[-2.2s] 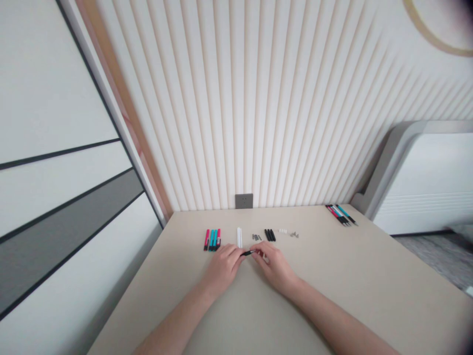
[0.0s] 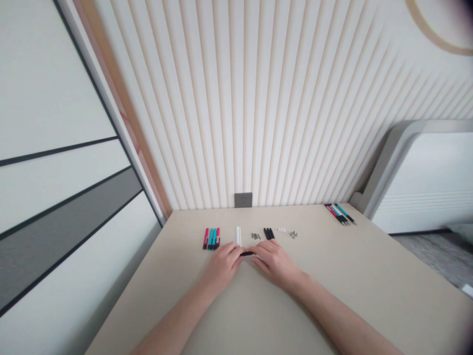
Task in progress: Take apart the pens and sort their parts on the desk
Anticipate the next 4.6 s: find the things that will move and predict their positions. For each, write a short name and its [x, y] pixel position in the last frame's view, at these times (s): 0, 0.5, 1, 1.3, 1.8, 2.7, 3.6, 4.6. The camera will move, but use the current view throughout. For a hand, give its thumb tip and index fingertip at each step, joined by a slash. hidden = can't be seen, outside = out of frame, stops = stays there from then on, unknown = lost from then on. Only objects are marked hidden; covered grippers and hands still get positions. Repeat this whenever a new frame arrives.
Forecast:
pink pen barrel: [331, 210] [331, 210] [331, 210] [331, 210] [331, 210] [331, 210] [331, 210] [290, 211]
black pen grip: [247, 253] [271, 232] stops
black pen grip: [341, 219] [341, 219] [341, 219] [341, 219] [341, 219] [341, 219] hidden [306, 219]
left hand: [243, 257]/[248, 254] [239, 253]/[244, 252] [240, 255]/[244, 256] [240, 255]/[245, 256] [240, 255]/[245, 258] [241, 255]/[246, 246] [240, 254]/[247, 248] [239, 252]/[246, 241]
right hand: [254, 258]/[248, 252] [274, 236]/[275, 239] [278, 238]/[281, 243] [279, 241]/[281, 245] [281, 241]/[280, 245] [296, 222]/[296, 225] [339, 223]/[338, 220] [312, 224]/[306, 220]

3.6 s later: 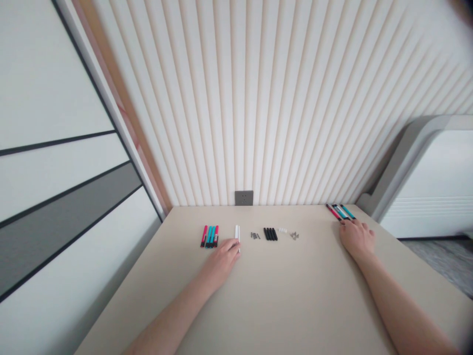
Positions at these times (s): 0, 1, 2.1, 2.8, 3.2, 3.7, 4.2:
pink pen barrel: [334, 211] [291, 211] [244, 256] [244, 257] [243, 258] hidden hidden
black pen grip: hidden [308, 221] [253, 256] stops
left hand: [238, 254]/[245, 248] [236, 252]/[244, 241] [241, 260]/[245, 257] [240, 259]/[245, 256] [239, 261]/[247, 255] [233, 261]/[250, 253] [232, 261]/[250, 252]
right hand: [344, 225]/[342, 222] [314, 226]/[309, 221] [262, 250]/[263, 264] [260, 252]/[261, 268] [260, 256]/[258, 261] [259, 254]/[256, 257] [260, 254]/[257, 254]

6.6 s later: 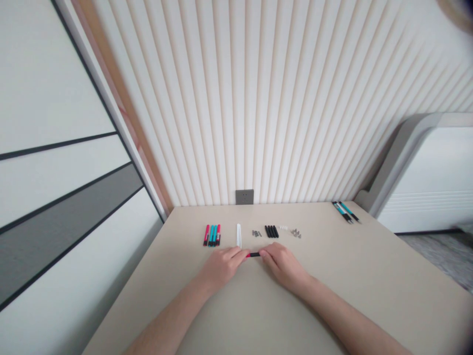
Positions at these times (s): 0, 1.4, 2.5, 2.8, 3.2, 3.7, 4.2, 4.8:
pink pen barrel: [248, 255] [246, 246] [246, 246] [244, 243] [240, 240] [244, 246] [246, 253] [248, 252]
black pen grip: [255, 254] [264, 245] [268, 247] [278, 248] [278, 249] [271, 258] hidden hidden
white pen refill: hidden hidden hidden [263, 245] [261, 243] [259, 253] [254, 254] [254, 253]
left hand: [245, 260]/[249, 255] [235, 248]/[236, 247] [235, 248]/[238, 247] [234, 246]/[237, 244] [230, 242]/[234, 239] [233, 246]/[238, 243] [241, 250]/[243, 240] [247, 257]/[245, 238]
right hand: [262, 254]/[258, 258] [268, 247]/[265, 250] [265, 252]/[261, 246] [271, 248]/[267, 250] [271, 247]/[269, 253] [262, 257]/[258, 251] [254, 264]/[255, 268] [251, 267]/[254, 270]

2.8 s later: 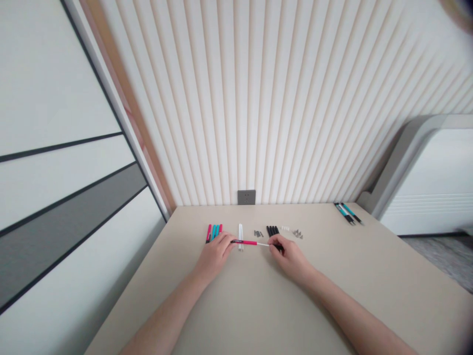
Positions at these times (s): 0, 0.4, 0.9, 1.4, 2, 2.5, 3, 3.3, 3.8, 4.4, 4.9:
pink pen barrel: [245, 242] [241, 239] [245, 245] [247, 252] [249, 251] [245, 249] [210, 222] [202, 223] [200, 235] [199, 234] [203, 234]
black pen grip: [279, 248] [279, 249] [272, 258] hidden hidden hidden hidden hidden [270, 259] [276, 258] [276, 258]
white pen refill: [264, 245] [262, 243] [260, 253] [255, 253] [254, 252] [254, 252] [255, 252] [256, 254] [259, 255] stops
left hand: [235, 245]/[239, 243] [232, 241]/[235, 238] [235, 245]/[239, 242] [242, 249]/[244, 239] [248, 256]/[246, 238] [247, 252]/[243, 236] [211, 227]/[210, 212] [197, 228]/[205, 223] [196, 233]/[202, 235] [199, 234]/[203, 236] [201, 237]/[207, 237]
right hand: [272, 248]/[268, 249] [272, 247]/[269, 252] [263, 256]/[259, 250] [255, 263]/[256, 267] [252, 265]/[255, 269] [251, 265]/[254, 270] [259, 262]/[260, 268] [263, 256]/[261, 260] [270, 247]/[270, 252] [270, 247]/[272, 257] [272, 247]/[270, 251]

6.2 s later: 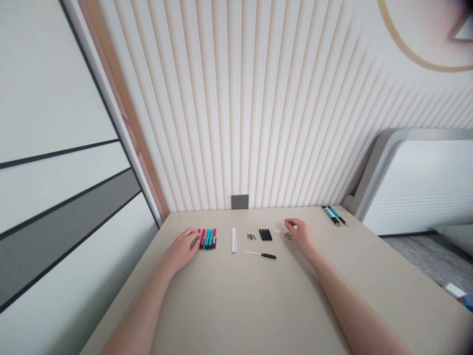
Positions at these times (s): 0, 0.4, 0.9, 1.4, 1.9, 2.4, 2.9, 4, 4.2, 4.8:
black pen grip: [269, 255] [269, 255] [269, 255] [269, 255] [269, 255] [266, 255] [248, 259] [236, 260] [234, 260] hidden
white pen refill: [253, 252] [253, 252] [253, 252] [253, 252] [253, 252] [253, 253] [254, 244] [258, 240] [251, 245] [246, 237]
small metal spring: hidden hidden hidden hidden hidden hidden hidden [244, 257] [243, 262] [242, 276]
left hand: [199, 240]/[203, 239] [200, 239]/[203, 239] [199, 240]/[203, 240] [199, 240]/[203, 239] [199, 240]/[204, 239] [214, 242]/[219, 238] [248, 265]/[249, 259] [239, 256]/[246, 257] [248, 261]/[245, 267] [226, 248]/[229, 250]
right hand: [287, 223]/[284, 222] [282, 227]/[279, 227] [283, 228]/[279, 228] [284, 230]/[279, 229] [284, 228]/[279, 226] [265, 255]/[261, 255] [251, 254]/[251, 256] [255, 243]/[255, 248] [251, 246]/[251, 251] [248, 244]/[246, 241]

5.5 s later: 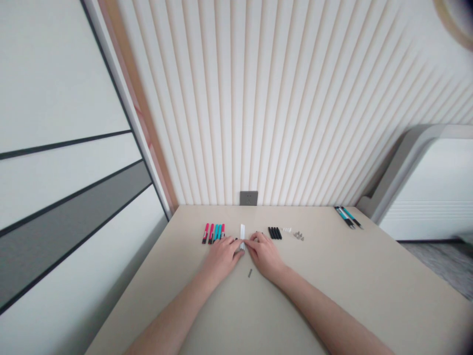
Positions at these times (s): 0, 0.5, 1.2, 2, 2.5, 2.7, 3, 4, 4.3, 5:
small metal spring: [250, 273] [250, 273] [265, 233] hidden hidden hidden hidden hidden hidden hidden
right hand: [250, 246]/[242, 243] [255, 266]/[249, 262] [269, 235]/[266, 236] [271, 235]/[268, 237] [271, 236]/[268, 236] [270, 236]/[268, 237] [269, 236]/[266, 240] [283, 233]/[282, 233] [285, 237]/[284, 241] [286, 240]/[279, 237]

